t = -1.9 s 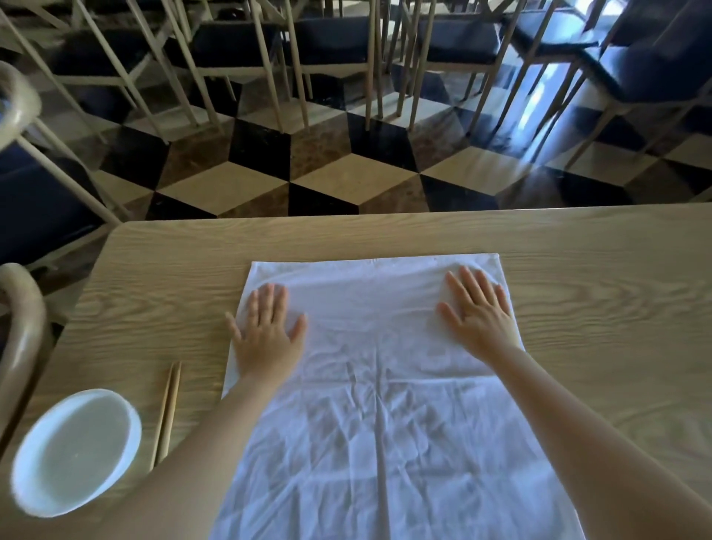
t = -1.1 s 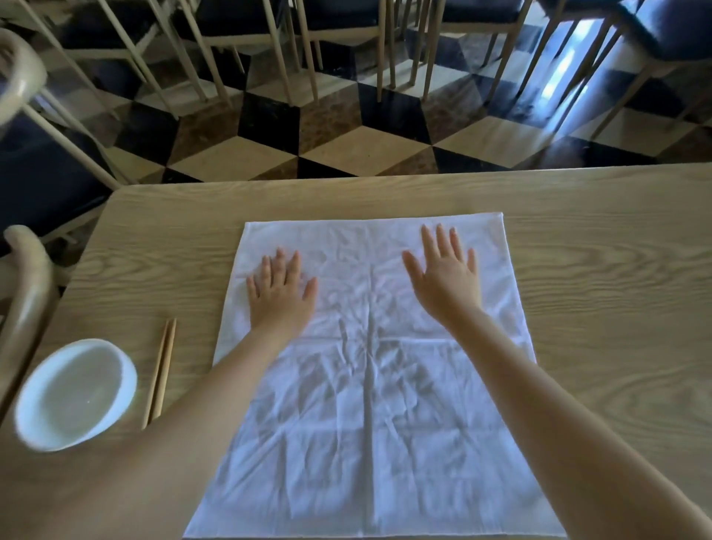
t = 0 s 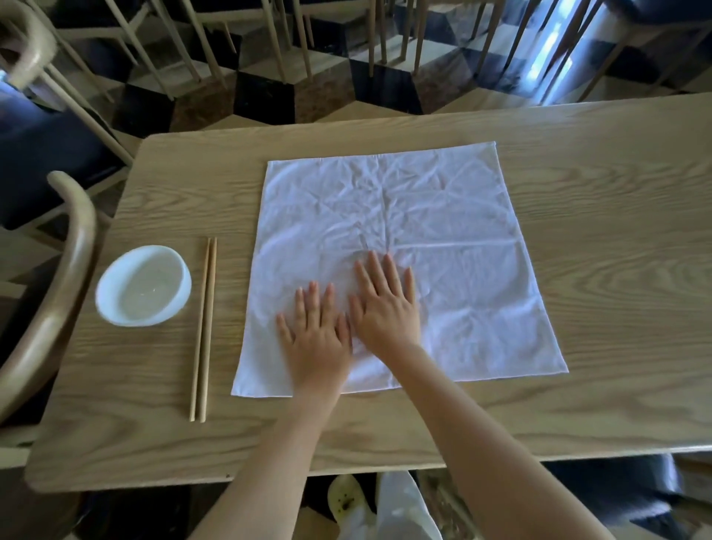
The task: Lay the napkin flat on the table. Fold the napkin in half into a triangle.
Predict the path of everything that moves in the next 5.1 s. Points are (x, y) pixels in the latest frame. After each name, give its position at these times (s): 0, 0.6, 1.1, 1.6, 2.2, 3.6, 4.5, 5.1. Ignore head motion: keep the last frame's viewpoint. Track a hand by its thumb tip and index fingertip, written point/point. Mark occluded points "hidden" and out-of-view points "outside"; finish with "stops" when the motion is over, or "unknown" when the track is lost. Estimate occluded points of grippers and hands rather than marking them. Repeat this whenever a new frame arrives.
white cloth napkin: (387, 256) (388, 261) (386, 262) (378, 267) (354, 244) (329, 244) (334, 220) (331, 227)
left hand: (342, 316)/(330, 293) (303, 351)/(281, 313) (298, 352)/(274, 315) (470, 392)/(451, 349) (349, 258)/(348, 280) (248, 253)/(246, 235) (245, 381)/(233, 354) (247, 377)/(244, 367)
right hand: (354, 296)/(361, 263) (442, 319)/(443, 281) (514, 359)/(514, 316) (509, 313)/(498, 305) (394, 194)/(402, 195) (306, 156)/(307, 159) (283, 220)/(284, 229) (279, 220)/(278, 221)

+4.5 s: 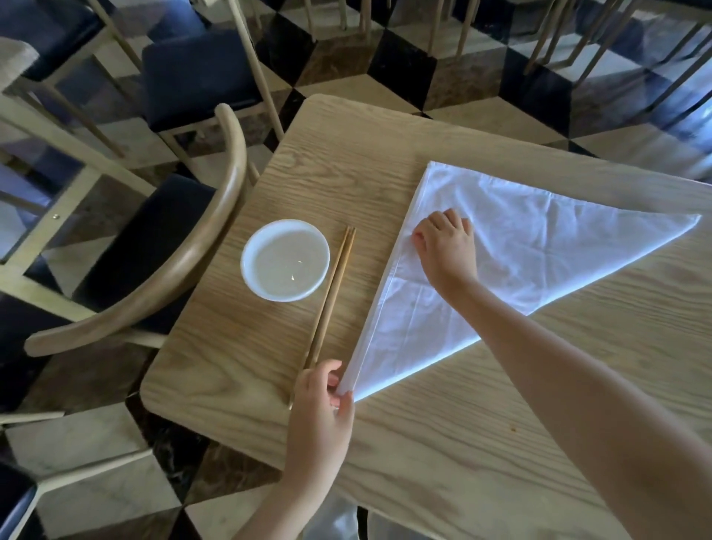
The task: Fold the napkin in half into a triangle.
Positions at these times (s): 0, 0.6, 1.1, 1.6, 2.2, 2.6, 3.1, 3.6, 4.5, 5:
left hand: (348, 392)/(345, 362) (350, 389)/(351, 378) (381, 406)/(391, 361) (343, 397)/(379, 362) (519, 322)/(521, 291) (530, 326)/(538, 300) (514, 250)/(508, 229) (501, 248)/(487, 208) (388, 367)/(422, 341) (366, 315)/(377, 318)
right hand: (427, 234)/(425, 244) (422, 232)/(419, 231) (399, 262)/(405, 235) (481, 284)/(471, 251) (632, 230)/(618, 241) (671, 212)/(662, 224) (522, 255)/(519, 232) (613, 241)/(633, 213) (508, 338)/(500, 313) (508, 327)/(504, 323)

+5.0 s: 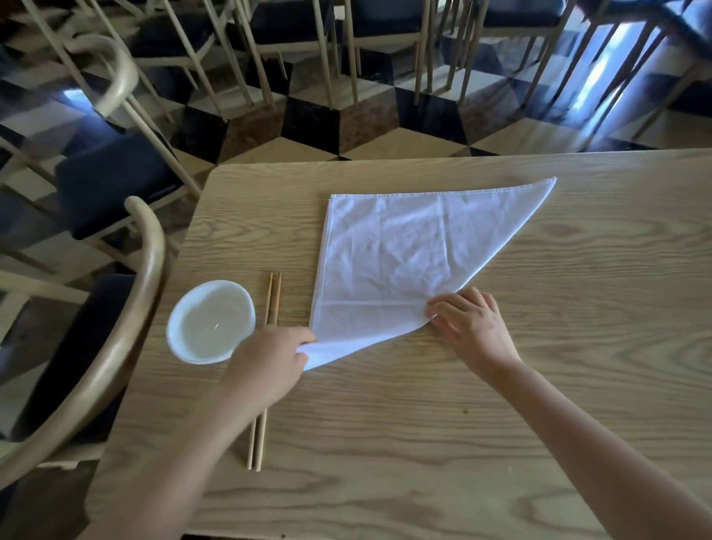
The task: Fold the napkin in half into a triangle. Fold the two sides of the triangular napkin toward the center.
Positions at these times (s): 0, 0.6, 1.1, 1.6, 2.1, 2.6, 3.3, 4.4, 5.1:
white cloth napkin: (400, 258) (403, 244) (407, 243) (412, 242) (415, 242) (452, 293) (458, 297) (450, 308) (449, 319)
left hand: (298, 348)/(310, 347) (318, 208)/(317, 198) (332, 209)/(326, 194) (374, 300)/(371, 262) (330, 289)/(345, 286) (524, 383)/(515, 373) (410, 351)/(397, 319) (495, 262)/(509, 252) (444, 223)/(450, 237)
right hand: (434, 318)/(431, 316) (436, 295)/(434, 284) (437, 295)/(437, 290) (437, 318)/(427, 293) (452, 297)/(443, 292) (554, 283)/(540, 275) (506, 307)/(514, 273) (518, 299)/(540, 282) (519, 298)/(544, 280)

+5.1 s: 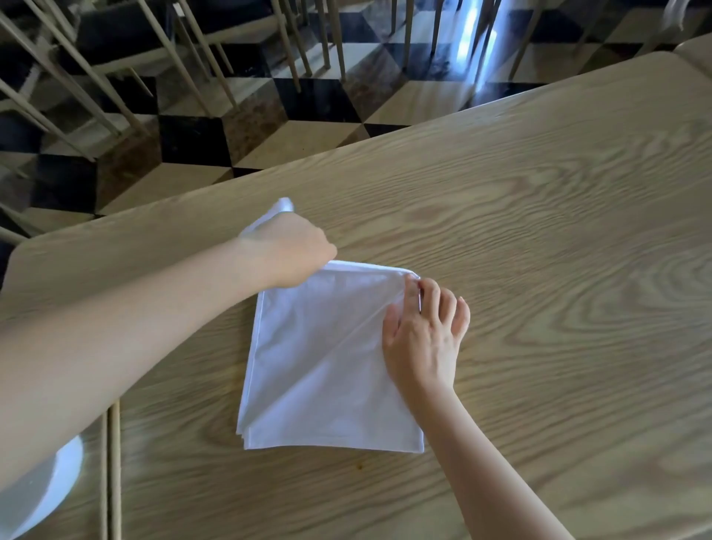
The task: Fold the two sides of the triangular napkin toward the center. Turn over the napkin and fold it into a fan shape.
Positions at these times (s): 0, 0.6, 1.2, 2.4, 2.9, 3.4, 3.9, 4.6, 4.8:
white cloth napkin: (328, 356) (332, 358) (331, 360) (339, 359) (334, 361) (316, 214) (302, 265) (317, 272) (318, 275)
left hand: (291, 249)/(304, 262) (222, 426)/(249, 398) (224, 434)/(235, 418) (286, 329)/(277, 294) (355, 290)/(353, 289) (283, 158)/(276, 163) (272, 312)/(274, 315) (275, 257)/(279, 257) (273, 261)/(269, 252)
right hand: (398, 306)/(419, 277) (401, 305)/(422, 276) (402, 303)/(418, 274) (434, 312)/(434, 293) (406, 320)/(409, 330) (370, 145)/(383, 164) (353, 302)/(351, 299) (340, 230)/(339, 234) (342, 235)/(341, 232)

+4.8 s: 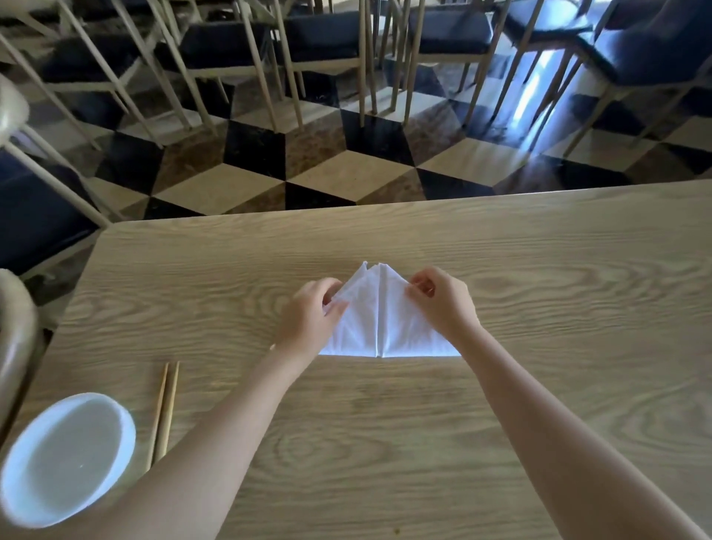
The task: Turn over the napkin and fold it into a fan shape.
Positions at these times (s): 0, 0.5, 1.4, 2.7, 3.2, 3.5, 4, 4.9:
white cloth napkin: (380, 320) (379, 320) (377, 315) (382, 288) (381, 299) (365, 311) (395, 372) (345, 350)
left hand: (343, 298)/(340, 287) (299, 332)/(301, 330) (386, 360)/(384, 316) (290, 288)/(295, 286) (294, 272)/(286, 283) (319, 240)/(329, 254) (330, 309)/(343, 311) (274, 375)/(279, 338)
right hand: (411, 288)/(410, 283) (463, 327)/(454, 322) (385, 347)/(391, 315) (486, 265)/(487, 267) (484, 236)/(490, 245) (355, 249)/(373, 255) (362, 333)/(328, 312) (421, 379)/(428, 353)

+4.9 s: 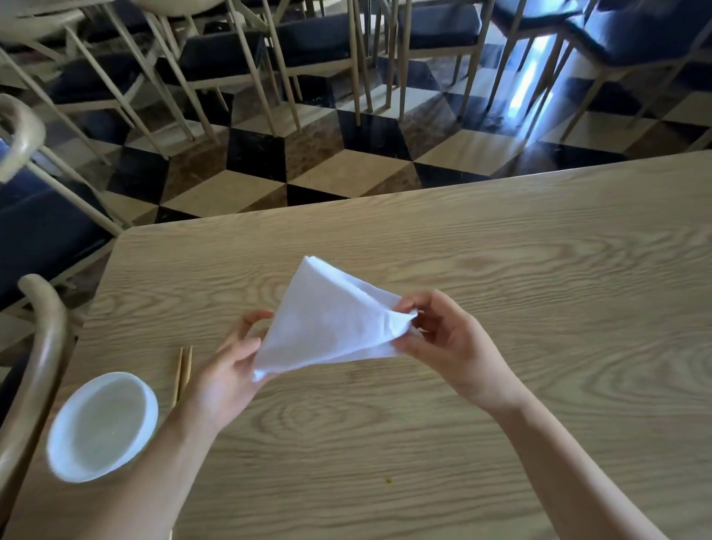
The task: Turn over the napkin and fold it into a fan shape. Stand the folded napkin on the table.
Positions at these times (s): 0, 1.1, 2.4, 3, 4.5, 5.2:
white cloth napkin: (328, 320) (346, 349) (345, 367) (358, 351) (385, 367) (380, 367)
left hand: (267, 343)/(272, 313) (321, 349)/(336, 336) (302, 338)/(323, 318) (351, 315)/(354, 284) (340, 327)/(352, 305) (389, 362)/(361, 300)
right hand: (394, 341)/(398, 316) (396, 325)/(389, 324) (400, 318)/(392, 313) (361, 351)/(364, 319) (375, 329)/(365, 330) (357, 331)/(390, 325)

